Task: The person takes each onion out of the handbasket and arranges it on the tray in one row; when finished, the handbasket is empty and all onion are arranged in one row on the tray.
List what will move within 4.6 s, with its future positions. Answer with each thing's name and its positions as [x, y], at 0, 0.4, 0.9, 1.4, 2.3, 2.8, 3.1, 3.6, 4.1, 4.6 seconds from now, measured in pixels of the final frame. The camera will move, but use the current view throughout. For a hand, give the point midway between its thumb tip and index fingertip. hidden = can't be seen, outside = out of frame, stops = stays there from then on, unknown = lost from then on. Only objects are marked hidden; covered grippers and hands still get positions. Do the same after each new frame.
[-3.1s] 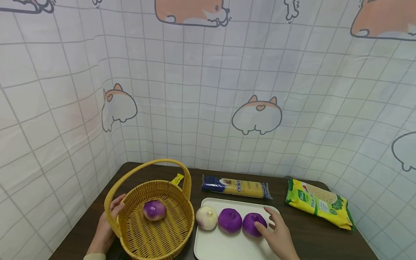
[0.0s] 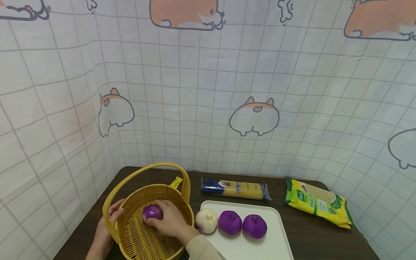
purple and white onion: [153, 213] [152, 216] [152, 219] [153, 219] [173, 215] [187, 218] [195, 217] [214, 215] [235, 215] [257, 212]
right hand: [153, 206] [151, 211] [152, 215] [151, 216] [172, 210] [186, 213] [193, 212] [212, 211] [233, 210] [254, 206]

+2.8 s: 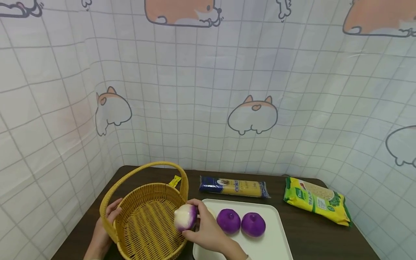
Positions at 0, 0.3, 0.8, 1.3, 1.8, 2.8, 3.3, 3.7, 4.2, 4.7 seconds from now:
purple and white onion: [185, 217] [194, 217] [212, 213] [233, 214] [255, 210] [285, 218] [285, 223] [281, 226] [278, 228] [277, 228]
right hand: [185, 212] [191, 211] [210, 210] [231, 209] [252, 204] [282, 211] [281, 216] [276, 220] [273, 222] [273, 223]

